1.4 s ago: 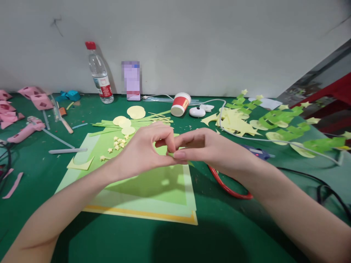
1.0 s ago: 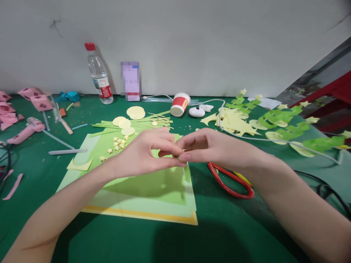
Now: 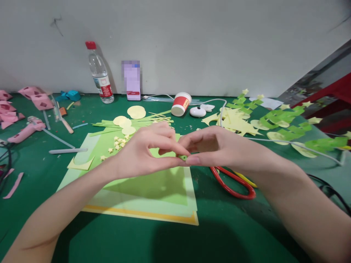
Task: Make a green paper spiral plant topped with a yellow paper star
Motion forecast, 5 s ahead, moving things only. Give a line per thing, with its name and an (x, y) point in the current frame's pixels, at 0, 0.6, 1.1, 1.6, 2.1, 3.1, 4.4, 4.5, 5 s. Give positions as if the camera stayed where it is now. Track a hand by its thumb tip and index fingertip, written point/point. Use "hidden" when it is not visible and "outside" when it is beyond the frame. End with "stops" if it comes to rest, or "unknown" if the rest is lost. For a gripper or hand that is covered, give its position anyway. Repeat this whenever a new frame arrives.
curled green paper strip: (184, 157) (174, 157) (179, 153) (180, 156) (184, 147) (185, 132) (180, 130) (181, 134) (180, 136)
left hand: (189, 162)/(188, 165) (186, 159)/(173, 161) (191, 158)/(179, 158) (187, 156)/(181, 161) (188, 157)/(186, 147) (184, 135)/(177, 137) (191, 141)/(179, 138) (194, 144)/(182, 140) (197, 152)/(181, 140)
right hand: (181, 167)/(177, 166) (172, 164)/(172, 165) (184, 167)/(174, 159) (179, 165)/(174, 160) (182, 152)/(180, 147) (187, 143)/(179, 119) (186, 148)/(191, 129) (187, 145)/(187, 144) (186, 144)/(184, 146)

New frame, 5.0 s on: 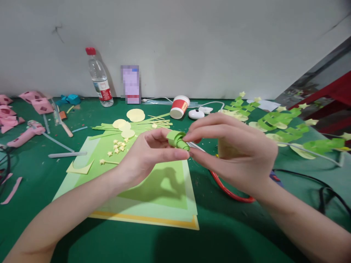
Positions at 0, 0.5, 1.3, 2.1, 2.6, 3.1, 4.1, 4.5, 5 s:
curled green paper strip: (178, 140) (176, 137) (178, 140) (173, 126) (173, 136) (175, 136) (176, 133) (177, 138) (176, 140)
left hand: (195, 156)/(179, 144) (191, 151)/(172, 144) (193, 153)/(170, 151) (170, 126)/(170, 131) (184, 143)/(172, 138) (187, 141)/(173, 144) (181, 135)/(170, 135) (185, 148)/(182, 121) (181, 141)/(181, 142)
right hand: (184, 148)/(182, 151) (193, 147)/(188, 155) (196, 142)/(201, 153) (218, 122)/(219, 126) (189, 137)/(189, 142) (192, 144)/(192, 155) (203, 136)/(202, 152) (197, 137)/(202, 146) (193, 139)/(199, 146)

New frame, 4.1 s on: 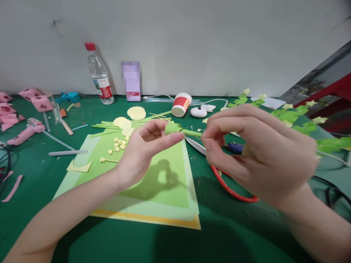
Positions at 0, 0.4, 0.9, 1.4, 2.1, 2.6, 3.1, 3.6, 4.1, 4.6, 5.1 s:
curled green paper strip: (179, 130) (180, 136) (179, 138) (188, 126) (171, 144) (174, 141) (172, 142) (170, 145) (178, 152) (179, 145) (176, 154)
left hand: (185, 133)/(173, 133) (189, 147)/(185, 117) (185, 139)/(184, 140) (171, 122)/(172, 146) (187, 147)/(186, 143) (186, 139)/(183, 143) (190, 142)/(185, 144) (190, 141)/(187, 147) (196, 154)/(191, 143) (179, 147)/(182, 148) (186, 143)/(184, 144)
right hand: (208, 133)/(207, 151) (202, 135)/(207, 144) (197, 137)/(203, 144) (223, 121)/(229, 131) (188, 145)/(190, 152) (196, 136)/(203, 145) (185, 144)/(191, 151) (186, 147)/(189, 145) (187, 145)/(187, 150) (190, 142)/(185, 146) (182, 139)/(185, 142)

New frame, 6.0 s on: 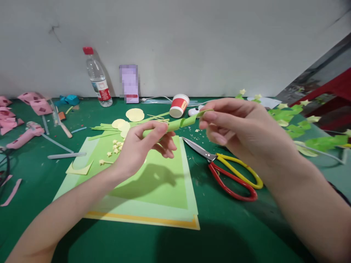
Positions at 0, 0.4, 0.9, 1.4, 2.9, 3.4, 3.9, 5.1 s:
curled green paper strip: (177, 124) (180, 115) (182, 104) (257, 92) (179, 148) (163, 145) (179, 129) (168, 149)
left hand: (171, 126)/(172, 136) (163, 119)/(163, 124) (145, 103)/(142, 120) (162, 133)/(158, 143) (180, 148)/(176, 143) (164, 136)/(172, 133) (173, 130)/(169, 129) (176, 137)/(177, 146)
right hand: (199, 116)/(202, 116) (216, 116)/(220, 103) (230, 101)/(239, 100) (261, 81)/(267, 67) (176, 139)/(178, 142) (176, 142)/(179, 145) (195, 134)/(203, 140) (180, 142)/(174, 137)

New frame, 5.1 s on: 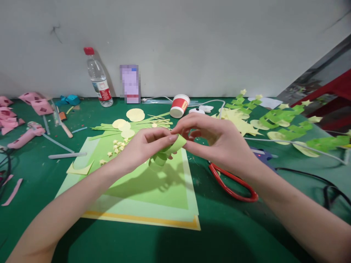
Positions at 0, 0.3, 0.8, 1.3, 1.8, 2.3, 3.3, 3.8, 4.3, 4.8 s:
curled green paper strip: (169, 149) (179, 144) (214, 111) (209, 117) (177, 142) (179, 148) (190, 128) (227, 103) (206, 125) (185, 145)
left hand: (176, 137)/(178, 146) (181, 143)/(180, 141) (187, 161)/(194, 174) (175, 139)/(180, 136) (178, 147)/(179, 146) (166, 145)/(176, 141) (168, 155)/(187, 163) (174, 173)/(191, 164) (178, 165)/(185, 168) (176, 137)/(181, 130)
right hand: (181, 142)/(175, 137) (180, 136)/(183, 138) (244, 93)/(252, 91) (219, 111)/(221, 113) (182, 139)/(184, 143) (184, 139)/(187, 143) (215, 113)/(212, 113) (260, 88)/(260, 81) unknown

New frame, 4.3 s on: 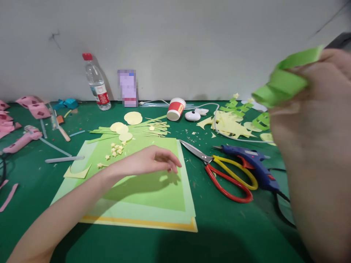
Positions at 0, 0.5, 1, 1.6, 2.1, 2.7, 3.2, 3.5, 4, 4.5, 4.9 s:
curled green paper strip: (199, 128) (179, 149) (174, 151) (168, 151) (159, 164) (172, 145) (172, 138) (176, 137) (207, 116) (236, 102) (233, 92)
left hand: (175, 167)/(182, 171) (171, 140)/(175, 134) (167, 138)/(166, 140) (163, 140)/(157, 136) (172, 155)/(165, 154) (176, 153)/(174, 149) (181, 153)/(176, 154) (174, 147)/(172, 155) (175, 153)/(172, 158) (174, 146)/(171, 151) (170, 142)/(173, 137)

